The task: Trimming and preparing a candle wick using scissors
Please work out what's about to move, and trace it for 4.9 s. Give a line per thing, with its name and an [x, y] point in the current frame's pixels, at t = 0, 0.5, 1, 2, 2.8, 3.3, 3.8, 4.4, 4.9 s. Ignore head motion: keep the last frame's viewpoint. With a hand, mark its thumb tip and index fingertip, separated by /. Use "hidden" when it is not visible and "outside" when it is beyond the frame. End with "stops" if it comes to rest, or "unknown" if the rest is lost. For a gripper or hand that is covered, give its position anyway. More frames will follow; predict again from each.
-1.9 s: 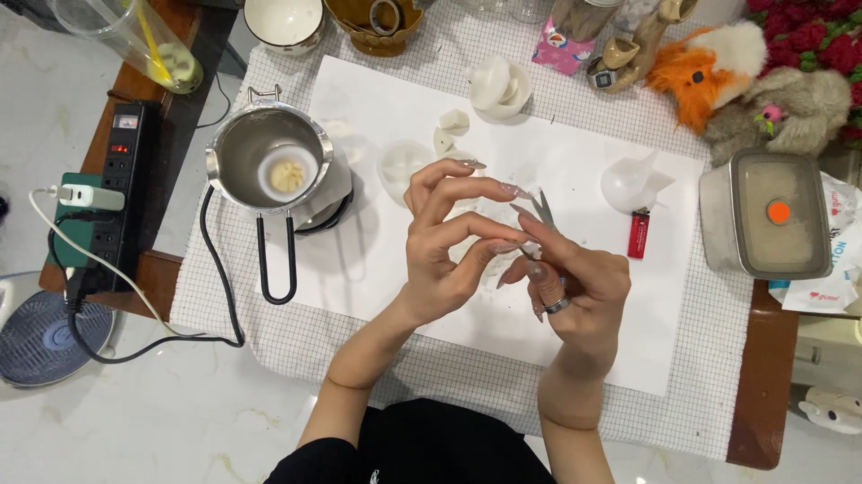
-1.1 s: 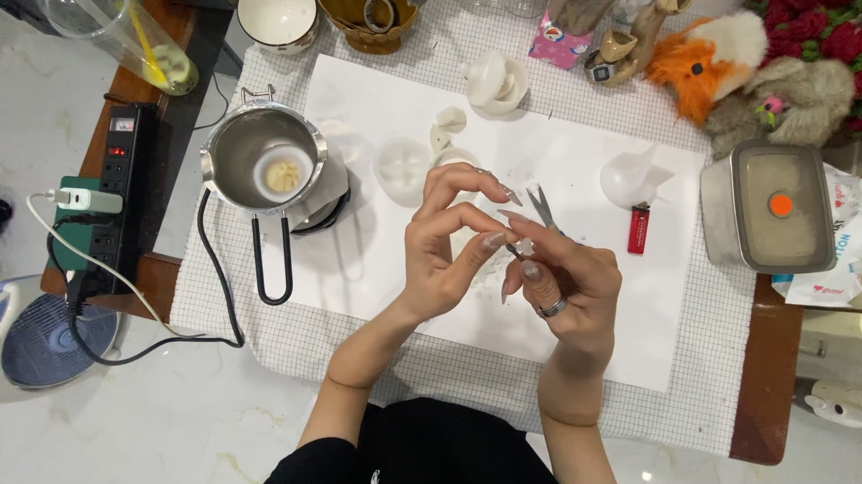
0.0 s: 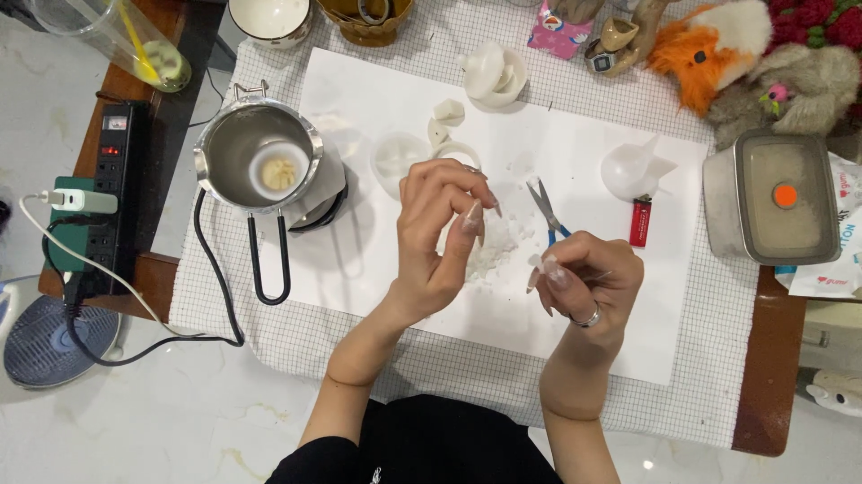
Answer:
small wax-covered wick piece: [536, 261] [515, 266] [514, 262] [512, 254] [521, 223] [531, 233] hidden hidden hidden
left hand: [478, 214]/[481, 242] [521, 272]/[505, 265] [493, 237]/[487, 265] [511, 242]/[498, 267] [485, 236]/[485, 211] [513, 245]/[524, 248] [488, 204]/[511, 195] [472, 250]/[468, 253] [447, 322]/[453, 302]
right hand: [546, 267]/[538, 280] [529, 270]/[518, 280] [529, 268]/[518, 279] [537, 272]/[518, 250] [529, 220]/[531, 219] [537, 239]/[541, 239] [556, 239]/[560, 247] [518, 264]/[503, 252] [528, 266]/[523, 260]

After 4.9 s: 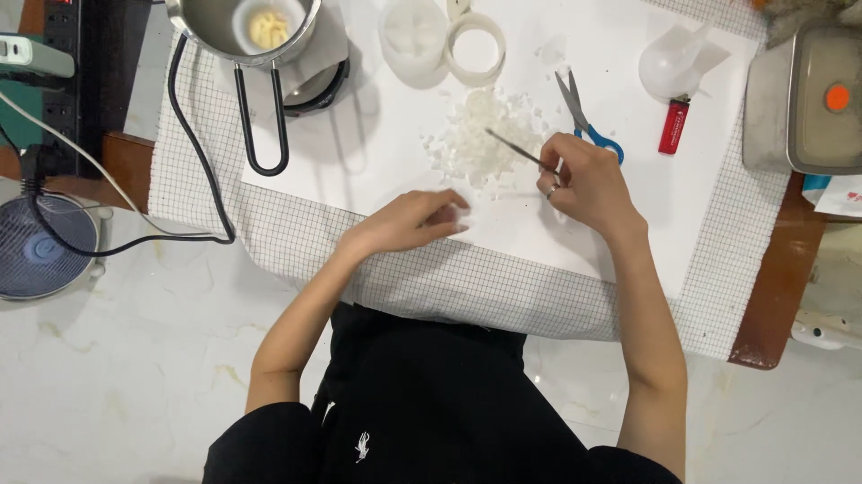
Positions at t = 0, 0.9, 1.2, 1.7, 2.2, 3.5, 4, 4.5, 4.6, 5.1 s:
thin metal sculpting tool: [528, 156] [645, 201] [583, 214] [797, 161] [719, 29] [735, 67] [705, 80] [660, 99] [647, 89] [657, 105]
round translucent white wax piece: [482, 106] [482, 106] [482, 106] [474, 103] [481, 86] [511, 27] outside [583, 40] [588, 41] [587, 46]
left hand: [463, 228]/[469, 209] [495, 170]/[504, 159] [451, 97]/[476, 88] [464, 92]/[464, 92] [482, 92]/[486, 67] [494, 34]/[515, 20] [516, 1]/outside [564, 59]/[590, 7] [570, 63]/[596, 10] [587, 85]/outside
right hand: [549, 177]/[546, 169] [634, 210]/[627, 216] [577, 223]/[565, 227] [806, 146]/[767, 140] [697, 57]/[710, 49] [700, 62]/[709, 49] outside [609, 85]/[640, 73] [600, 83]/[621, 69] [631, 101]/[626, 98]

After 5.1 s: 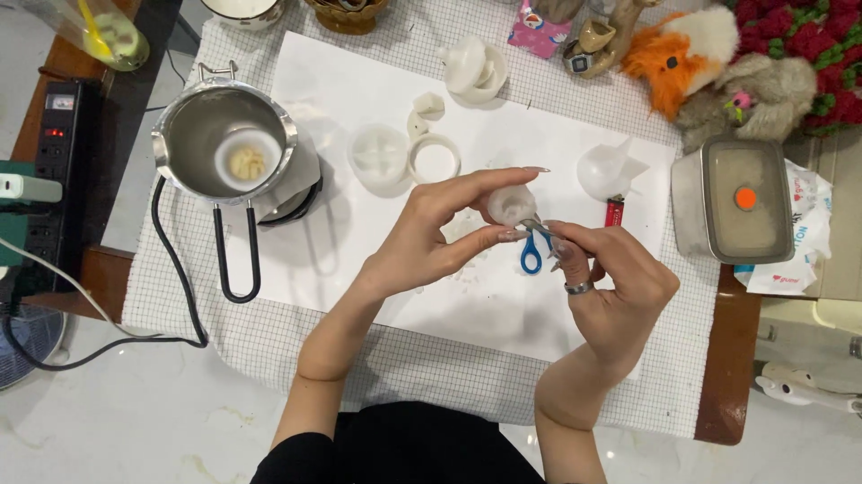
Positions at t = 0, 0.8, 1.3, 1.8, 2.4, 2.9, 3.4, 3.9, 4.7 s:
thin metal sculpting tool: [572, 249] [602, 251] [602, 267] [611, 259] [612, 264] [613, 270] [600, 266] stops
round translucent white wax piece: [510, 206] hidden hidden hidden [502, 193] [524, 217] [514, 216] [500, 222] [500, 228]
left hand: [517, 228]/[530, 172] [507, 210]/[532, 188] [518, 203]/[536, 205] [514, 202]/[533, 191] [511, 208]/[521, 175] [538, 236]/[545, 190] [529, 240]/[545, 183] [525, 247]/[542, 189] [530, 241]/[528, 217]
right hand: [557, 234]/[553, 229] [553, 218]/[555, 218] [537, 227]/[539, 229] [555, 224]/[556, 225] [548, 232]/[560, 239] [538, 243]/[551, 242] [557, 242]/[561, 237] [547, 243]/[549, 241] [553, 247]/[550, 244]

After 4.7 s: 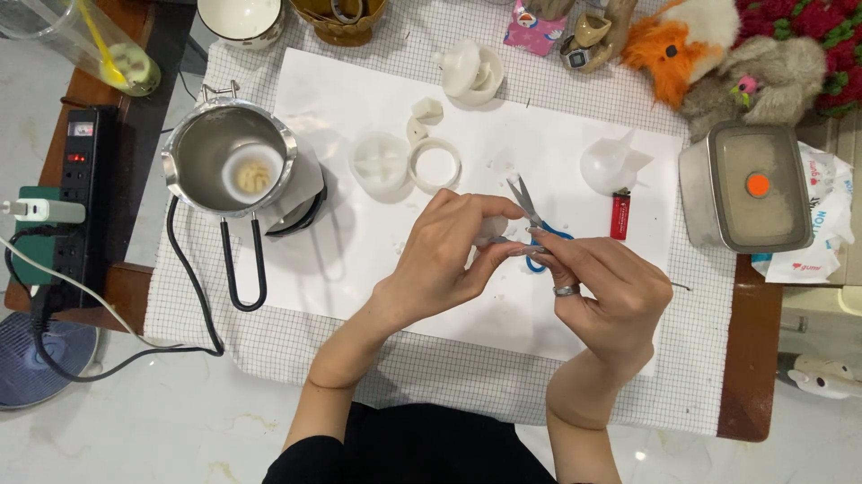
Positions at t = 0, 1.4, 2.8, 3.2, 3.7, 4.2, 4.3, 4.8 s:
thin metal sculpting tool: [593, 263] [535, 247] [590, 248] [549, 247] [568, 246] [602, 258] [635, 270] hidden
round translucent white wax piece: [490, 230] [454, 232] [485, 228] [463, 231] [465, 224] [455, 218] [442, 211] [483, 199]
left hand: [520, 242]/[515, 218] [493, 214]/[480, 207] [513, 224]/[509, 224] [499, 219]/[488, 217] [501, 216]/[490, 218] [490, 214]/[480, 218] [481, 206]/[468, 215] [506, 210]/[511, 197]
right hand: [544, 246]/[541, 243] [503, 224]/[501, 227] [529, 228]/[531, 225] [503, 227]/[501, 232] [514, 225]/[515, 224] [543, 234]/[548, 226] [605, 260]/[596, 244] [679, 410]/[690, 418]

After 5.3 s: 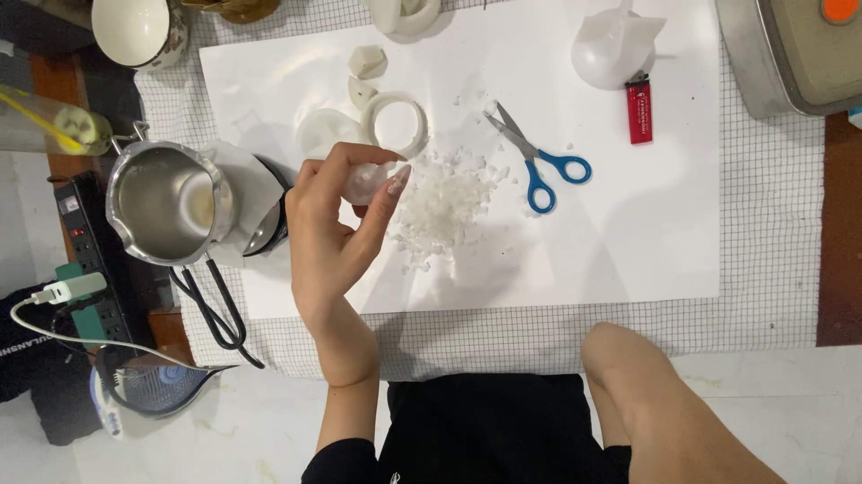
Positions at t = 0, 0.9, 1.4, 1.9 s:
round translucent white wax piece: [369, 181] [361, 264] [350, 260] [389, 260]
left hand: [396, 177]/[392, 168] [398, 309]/[395, 219] [391, 294]/[363, 220] [426, 289]/[419, 239]
right hand: [730, 419]/[744, 429] [435, 263]/[429, 260] [432, 257]/[427, 252] [431, 262]/[433, 260]

